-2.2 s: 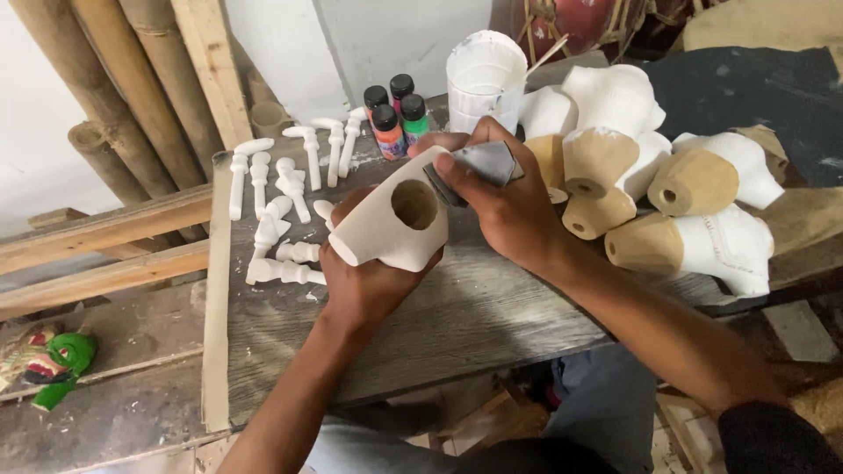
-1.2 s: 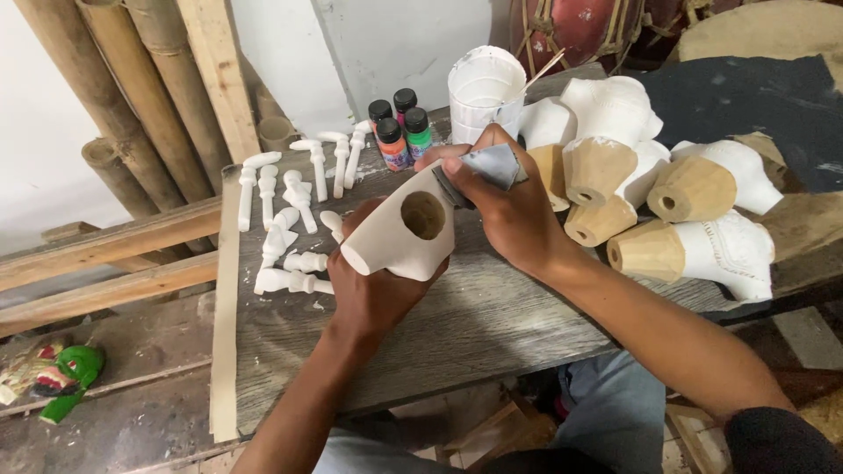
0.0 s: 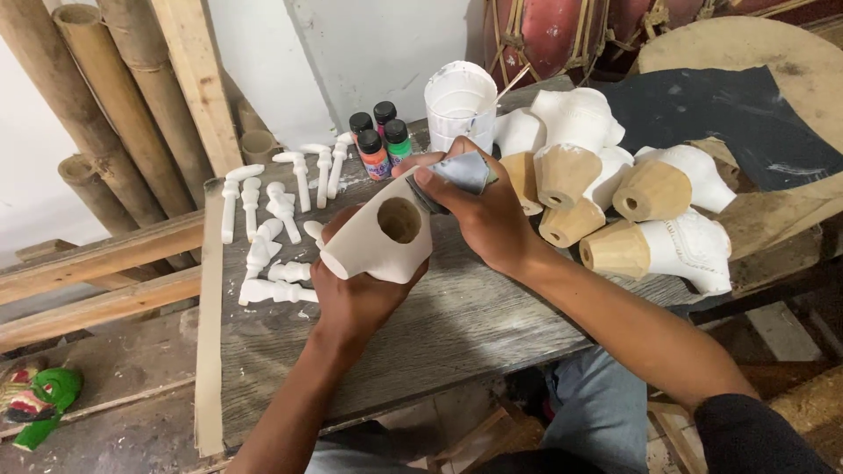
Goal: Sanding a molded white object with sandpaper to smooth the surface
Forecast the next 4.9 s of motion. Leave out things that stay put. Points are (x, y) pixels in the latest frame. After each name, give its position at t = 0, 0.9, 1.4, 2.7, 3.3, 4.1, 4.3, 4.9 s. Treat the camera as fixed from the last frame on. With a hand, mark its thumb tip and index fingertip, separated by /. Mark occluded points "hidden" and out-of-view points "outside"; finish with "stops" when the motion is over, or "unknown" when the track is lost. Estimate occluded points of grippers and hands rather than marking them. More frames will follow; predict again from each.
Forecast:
left hand: (418, 242)/(368, 221) (417, 241)/(367, 213) (416, 245)/(365, 216) (427, 245)/(380, 222) (413, 252)/(362, 214) stops
right hand: (413, 164)/(442, 183) (396, 173)/(426, 188) (411, 175)/(440, 192) (411, 174)/(440, 187) (408, 174)/(442, 190) (401, 183)/(434, 197) (409, 170)/(438, 188) (408, 175)/(441, 191)

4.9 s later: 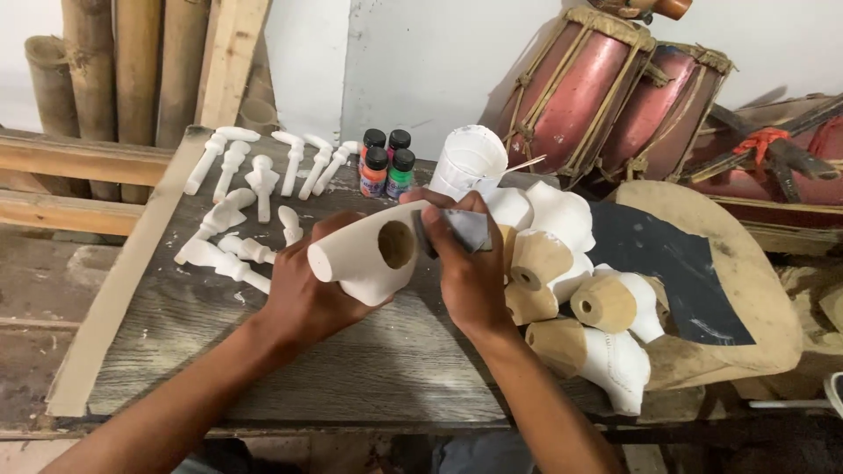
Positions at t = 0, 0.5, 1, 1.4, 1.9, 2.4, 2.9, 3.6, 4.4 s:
left hand: (390, 281)/(354, 220) (389, 281)/(356, 219) (385, 272)/(356, 218) (386, 279)/(357, 218) (386, 274)/(353, 215) (396, 280)/(351, 230) (397, 275)/(352, 224) (401, 268)/(358, 221) (399, 264)/(363, 225)
right hand: (426, 205)/(448, 231) (422, 208)/(444, 231) (426, 207)/(442, 231) (425, 205)/(442, 226) (410, 214)/(437, 235) (423, 208)/(437, 232) (413, 215)/(434, 233) (423, 206)/(445, 234) (422, 211)/(442, 239)

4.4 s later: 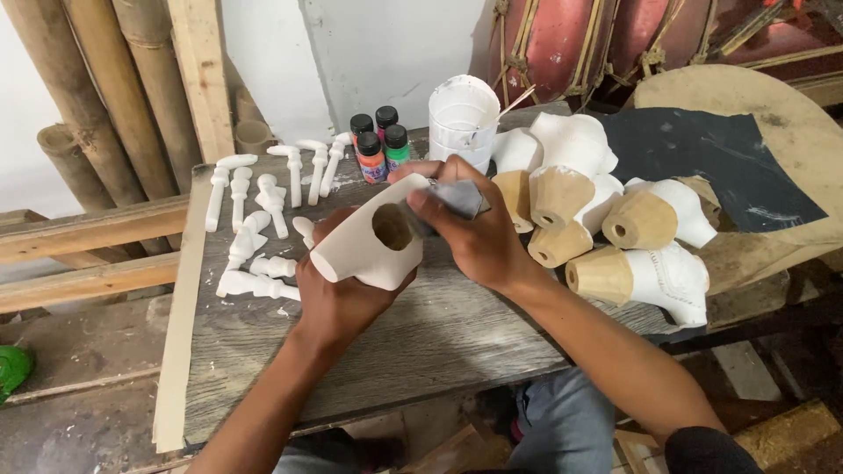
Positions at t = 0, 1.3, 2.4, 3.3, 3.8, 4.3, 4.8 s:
left hand: (406, 244)/(358, 217) (402, 246)/(359, 221) (400, 250)/(361, 217) (388, 258)/(355, 216) (392, 261)/(354, 215) (390, 258)/(360, 220) (402, 251)/(354, 214)
right hand: (406, 188)/(436, 209) (410, 187)/(435, 209) (425, 178)/(453, 196) (409, 180)/(439, 199) (404, 191)/(437, 205) (408, 185)/(442, 205) (413, 179)/(447, 200)

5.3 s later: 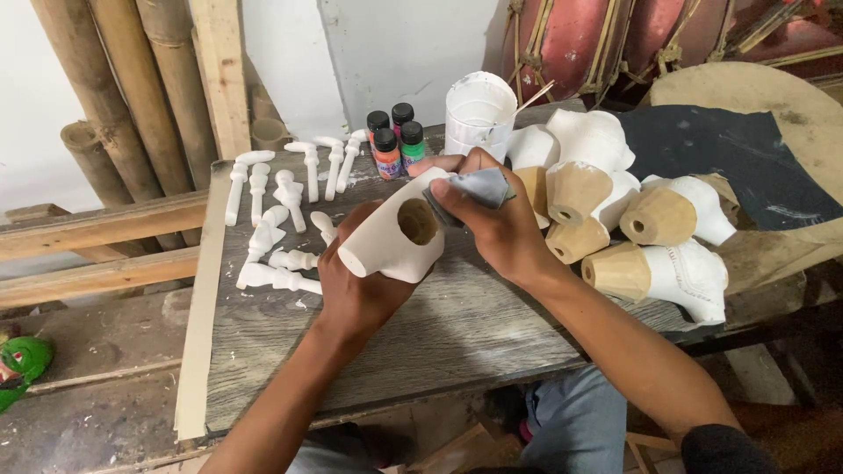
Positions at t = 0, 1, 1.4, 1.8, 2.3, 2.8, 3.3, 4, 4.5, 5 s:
right hand: (430, 178)/(461, 197) (432, 179)/(458, 197) (437, 170)/(465, 193) (427, 173)/(460, 196) (424, 187)/(461, 204) (432, 174)/(463, 195) (419, 194)/(454, 205) (428, 182)/(458, 198) (440, 175)/(466, 195) (437, 178)/(467, 197)

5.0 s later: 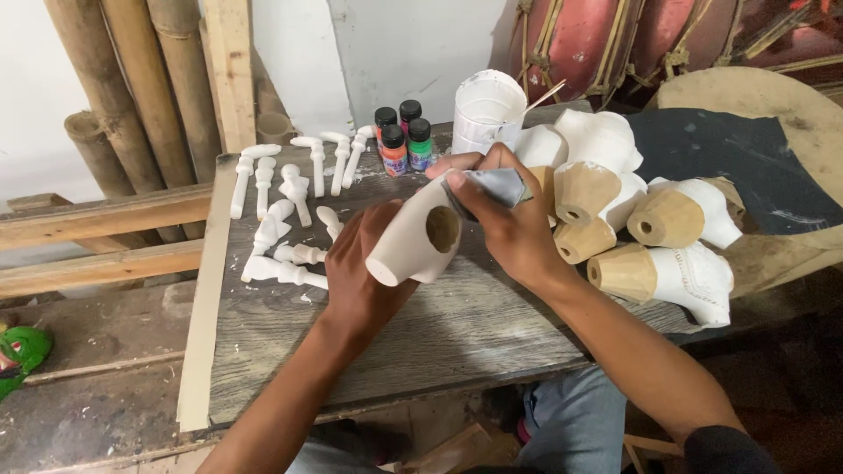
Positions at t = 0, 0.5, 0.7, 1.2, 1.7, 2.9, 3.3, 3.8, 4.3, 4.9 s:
folded gray sandpaper: (494, 187) (495, 183) (477, 207) (495, 190) (483, 201) (495, 184) (467, 213) (495, 190) (480, 202) (495, 189)
left hand: (426, 244)/(402, 207) (408, 223)/(405, 199) (403, 219)/(405, 197) (398, 222)/(413, 200) (398, 220)/(410, 196) (401, 222)/(413, 199) (400, 215)/(406, 191) (406, 221)/(416, 198) (400, 216)/(410, 193) (402, 221)/(417, 198)
right hand: (451, 173)/(480, 193) (447, 170)/(476, 191) (420, 212)/(461, 219) (444, 177)/(479, 202) (428, 196)/(424, 178) (441, 168)/(478, 194) (413, 222)/(451, 229) (442, 169)/(478, 197) (421, 191)/(461, 211) (437, 175)/(473, 201)

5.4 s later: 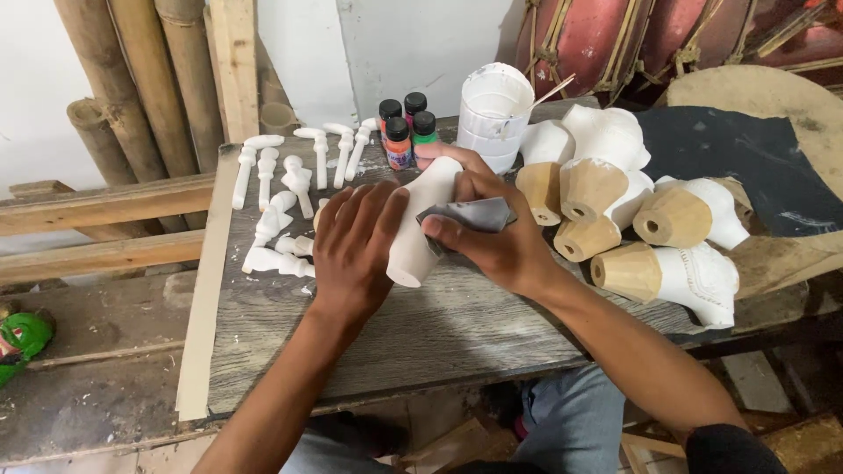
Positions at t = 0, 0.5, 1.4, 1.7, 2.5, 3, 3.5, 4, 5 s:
white molded puppet torso: (421, 222) (429, 231) (427, 230) (422, 228) (410, 236) (394, 220) (386, 214) (390, 214) (397, 212)
folded gray sandpaper: (473, 216) (502, 183) (499, 183) (499, 180) (502, 183) (480, 206) (468, 214) (480, 202) (476, 205)
left hand: (393, 212)/(408, 188) (404, 215)/(416, 194) (404, 218)/(414, 194) (416, 229)/(407, 194) (426, 239)/(395, 204) (439, 243)/(395, 200) (451, 248)/(379, 239) (421, 264)/(360, 268) (451, 260)/(398, 224)
right hand: (431, 183)/(467, 206) (430, 181)/(468, 202) (420, 190)/(458, 207) (416, 193)/(455, 208) (456, 169)/(485, 195) (427, 199)/(467, 214) (428, 195)/(463, 213) (443, 190)/(448, 195) (428, 200)/(446, 206)

